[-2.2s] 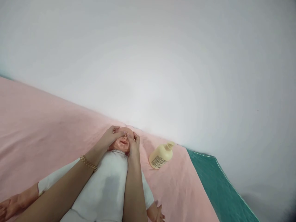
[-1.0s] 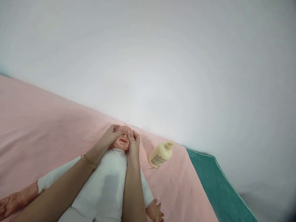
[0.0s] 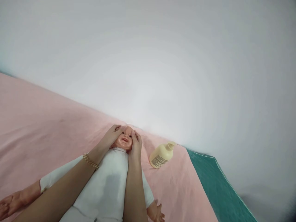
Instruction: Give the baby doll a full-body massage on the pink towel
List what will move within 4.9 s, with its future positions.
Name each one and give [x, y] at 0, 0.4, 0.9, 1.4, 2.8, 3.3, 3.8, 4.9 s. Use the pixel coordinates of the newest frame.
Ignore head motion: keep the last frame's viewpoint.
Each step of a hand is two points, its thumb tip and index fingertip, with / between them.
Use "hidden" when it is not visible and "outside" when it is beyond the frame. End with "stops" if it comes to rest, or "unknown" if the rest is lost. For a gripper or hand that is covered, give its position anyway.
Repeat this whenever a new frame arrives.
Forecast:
left hand: [125, 126]/[123, 127] [125, 130]/[121, 126] [123, 126]/[123, 126] [121, 136]/[118, 127] [120, 139]/[116, 128] [120, 141]/[117, 129] [116, 135]/[116, 130] [117, 137]/[116, 129]
right hand: [133, 131]/[133, 130] [132, 132]/[134, 131] [134, 134]/[134, 131] [133, 142]/[135, 136] [133, 142]/[135, 135] [125, 144]/[135, 135] [133, 141]/[135, 136] [131, 142]/[136, 135]

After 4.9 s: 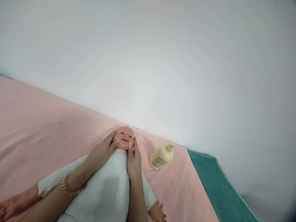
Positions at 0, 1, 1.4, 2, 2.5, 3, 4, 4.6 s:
left hand: [117, 139]/[115, 130] [121, 143]/[118, 131] [116, 138]/[116, 131] [122, 143]/[118, 131] [117, 139]/[116, 131] [121, 143]/[117, 131] [119, 138]/[118, 130] [119, 142]/[117, 131]
right hand: [131, 143]/[135, 136] [125, 146]/[135, 136] [132, 143]/[135, 136] [125, 146]/[135, 136] [133, 142]/[135, 136] [126, 144]/[135, 136] [131, 143]/[135, 136] [127, 145]/[135, 136]

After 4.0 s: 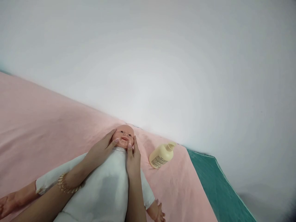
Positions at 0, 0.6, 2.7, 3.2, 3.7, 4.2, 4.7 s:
baby doll in white outfit: [110, 172] [110, 172] [106, 175] [106, 175] [106, 175] [106, 175] [99, 176]
left hand: [118, 136]/[118, 129] [119, 140]/[116, 129] [173, 139]/[169, 142] unknown
right hand: [130, 141]/[135, 135] [126, 144]/[135, 135] [170, 159]/[177, 142] [165, 150]/[169, 138] [148, 154]/[132, 139] [114, 180]/[119, 155] [91, 187]/[103, 158]

